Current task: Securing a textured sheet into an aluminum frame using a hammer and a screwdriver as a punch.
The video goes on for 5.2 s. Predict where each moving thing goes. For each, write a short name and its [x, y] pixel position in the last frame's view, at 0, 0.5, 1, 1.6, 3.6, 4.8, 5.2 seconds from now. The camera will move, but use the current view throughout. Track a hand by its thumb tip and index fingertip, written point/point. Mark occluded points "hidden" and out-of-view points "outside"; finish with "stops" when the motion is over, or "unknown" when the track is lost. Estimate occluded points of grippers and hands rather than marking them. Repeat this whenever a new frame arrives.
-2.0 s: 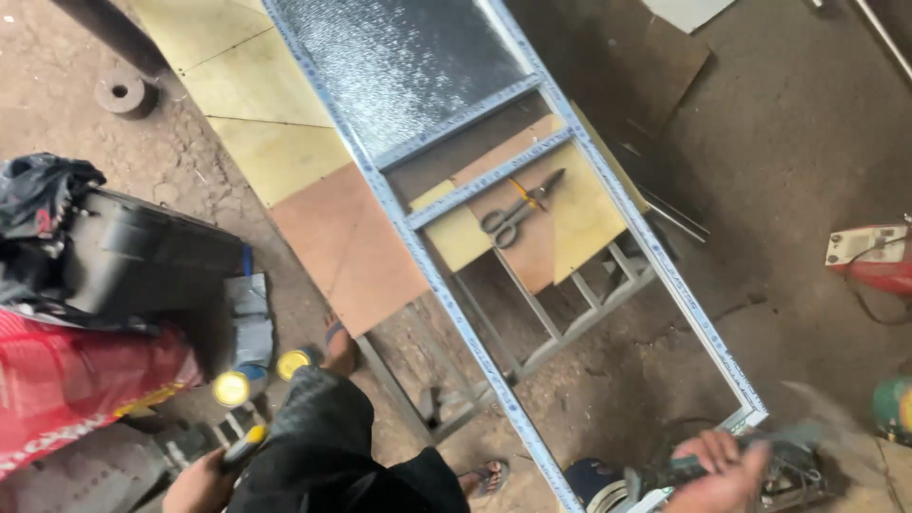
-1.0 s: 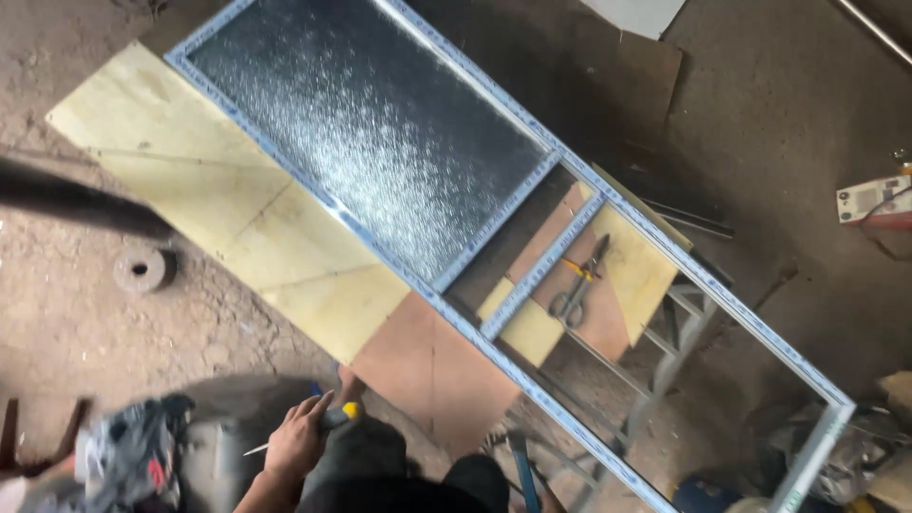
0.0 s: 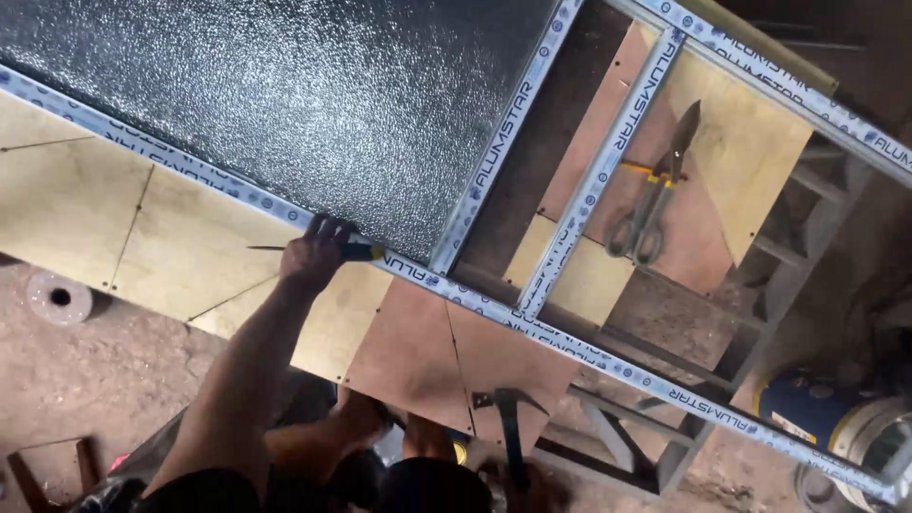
claw hammer with blue handle: [512, 435] [522, 376] [551, 393] [543, 375] [514, 252] stops
yellow and black screwdriver: [328, 251] [427, 333] [458, 284] [463, 278] [459, 317] [427, 289] [426, 296]
left hand: [345, 252]/[352, 231] [443, 345]/[445, 336] [472, 297]/[472, 278] [476, 282]/[472, 272] [404, 305]/[418, 229] [407, 288]/[419, 262] [410, 288]/[418, 262]
right hand: [502, 473]/[527, 465] [509, 399]/[513, 402] [533, 385]/[509, 399] [512, 361]/[492, 388] [458, 347]/[473, 326] [422, 296]/[436, 304] [423, 296]/[435, 306]

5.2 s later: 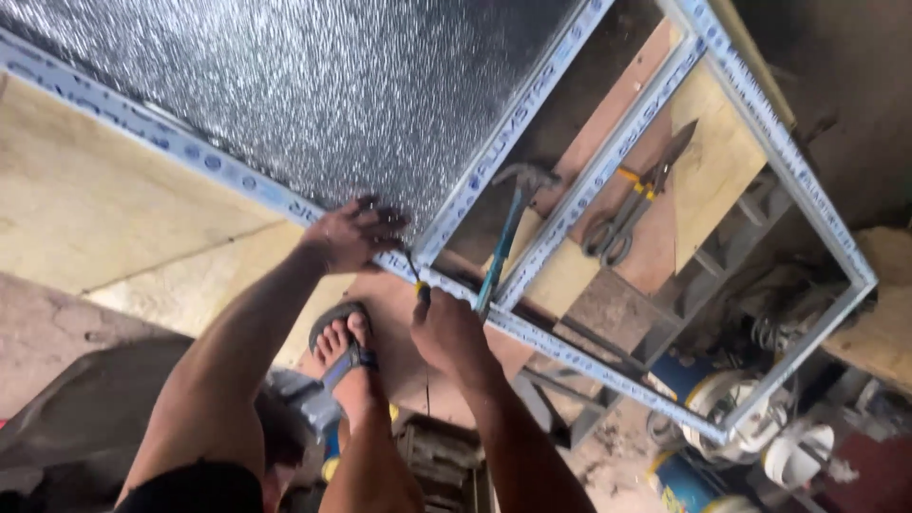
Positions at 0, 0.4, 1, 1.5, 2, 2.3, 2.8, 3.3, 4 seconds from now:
claw hammer with blue handle: [506, 239] [506, 239] [506, 239] [506, 239] [506, 239] [506, 239] [506, 239] [506, 239] [519, 294]
yellow and black screwdriver: [422, 291] [416, 277] [416, 274] [406, 267] [403, 273] [408, 271] [440, 288] [425, 320] [452, 287]
left hand: [387, 266]/[400, 239] [384, 263]/[396, 235] [383, 263]/[395, 233] [376, 260]/[389, 230] [373, 257]/[385, 227] [376, 264]/[397, 228] [379, 266]/[397, 230] [445, 348]/[467, 304] [466, 311]/[475, 295]
right hand: [422, 295]/[428, 299] [417, 287]/[424, 290] [416, 286]/[425, 291] [401, 279]/[409, 287] [408, 282]/[416, 286] [403, 269]/[413, 275] [442, 309]/[450, 302] [458, 352]/[461, 311] [512, 283]/[507, 289]

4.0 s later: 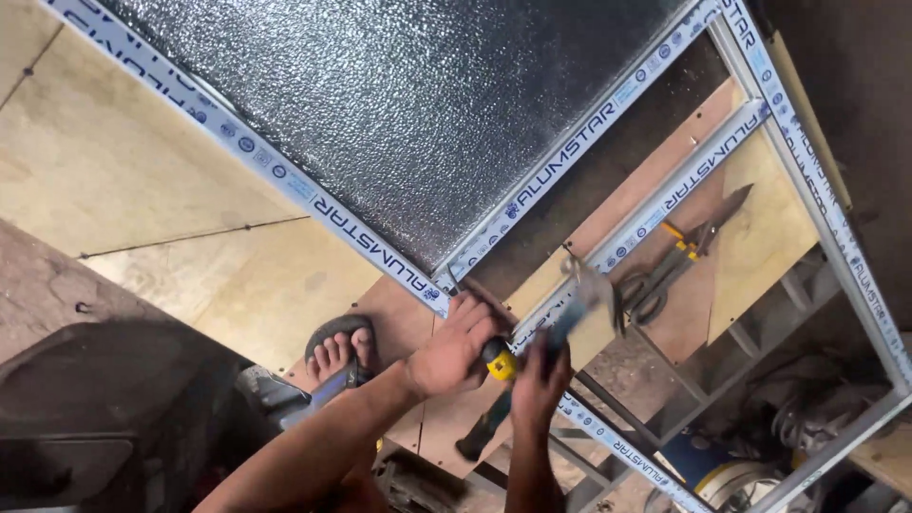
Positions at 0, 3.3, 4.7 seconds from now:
claw hammer with blue handle: [549, 346] [513, 448] [517, 432]
yellow and black screwdriver: [479, 326] [474, 298] [474, 292]
left hand: [491, 355]/[503, 339] [494, 327]/[501, 320] [491, 329]/[501, 316]
right hand: [543, 333]/[536, 338] [495, 444]/[522, 407] [503, 435]/[501, 430]

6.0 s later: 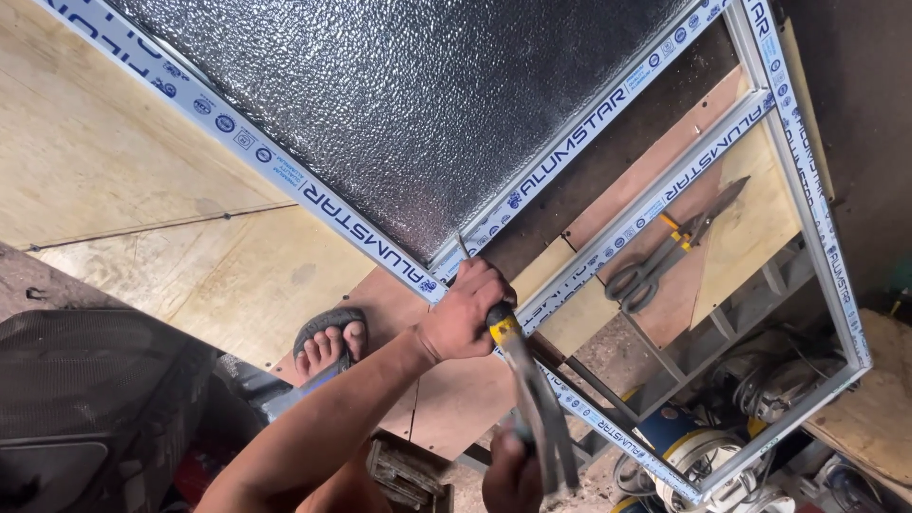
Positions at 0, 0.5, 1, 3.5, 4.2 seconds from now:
claw hammer with blue handle: [530, 432] [556, 480] [540, 465] [534, 423] [550, 475]
right hand: [507, 422]/[509, 439] [550, 462]/[538, 457] [527, 457]/[550, 381] [521, 436]/[544, 394] [512, 458]/[514, 464]

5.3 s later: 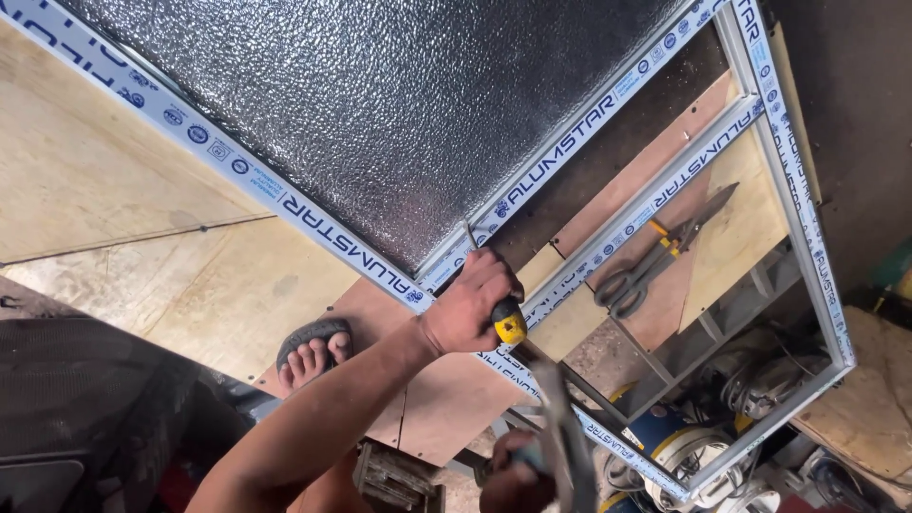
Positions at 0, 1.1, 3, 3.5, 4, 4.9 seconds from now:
claw hammer with blue handle: [539, 456] [535, 422] [546, 445] [543, 403] [541, 401] [576, 410]
yellow and black screwdriver: [490, 282] [491, 276] [500, 267] [504, 259] [503, 259] [516, 255]
left hand: [504, 316]/[517, 300] [506, 314]/[519, 296] [511, 304]/[526, 287] [518, 302]/[530, 285] [518, 300]/[531, 280] [531, 294]/[545, 270]
right hand: [524, 446]/[522, 431] [522, 436]/[496, 446] [539, 440]/[517, 422] [531, 431]/[507, 436] [520, 422]/[507, 437] [567, 431]/[533, 425]

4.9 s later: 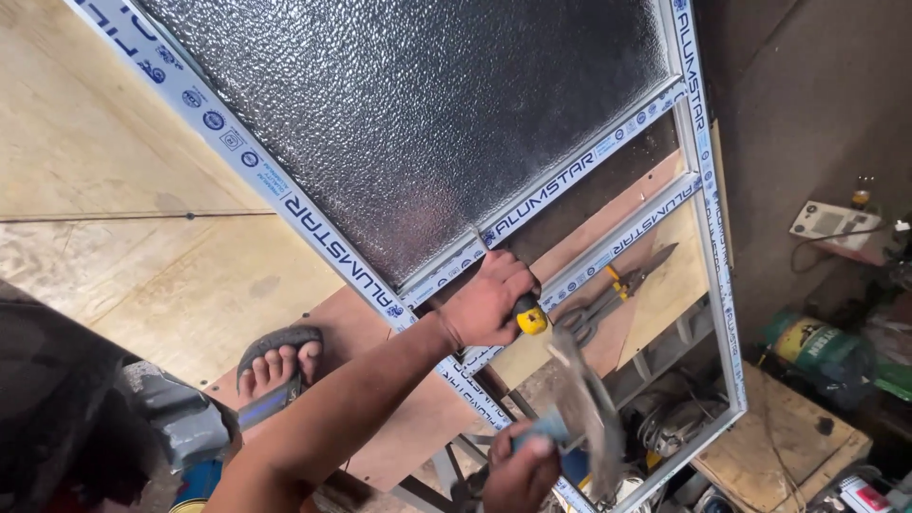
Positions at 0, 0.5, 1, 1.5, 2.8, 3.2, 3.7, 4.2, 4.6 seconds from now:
claw hammer with blue handle: [553, 427] [564, 405] [601, 449] [616, 452] [607, 436] [576, 390] [582, 386] [590, 399] [605, 426]
yellow and black screwdriver: [507, 281] [515, 273] [523, 270] [527, 274] [536, 270] [531, 263] stops
left hand: [517, 318]/[533, 297] [525, 305]/[541, 293] [533, 298]/[546, 285] [539, 301]/[552, 288] [546, 300]/[561, 287] [542, 295]/[557, 281] stops
right hand: [546, 446]/[510, 441] [554, 418]/[518, 431] [594, 450]/[546, 444] [620, 468]/[566, 450] [612, 451]/[558, 436] [571, 401]/[533, 417] [582, 398]/[541, 411] [592, 408]/[542, 413] [603, 433]/[551, 428]

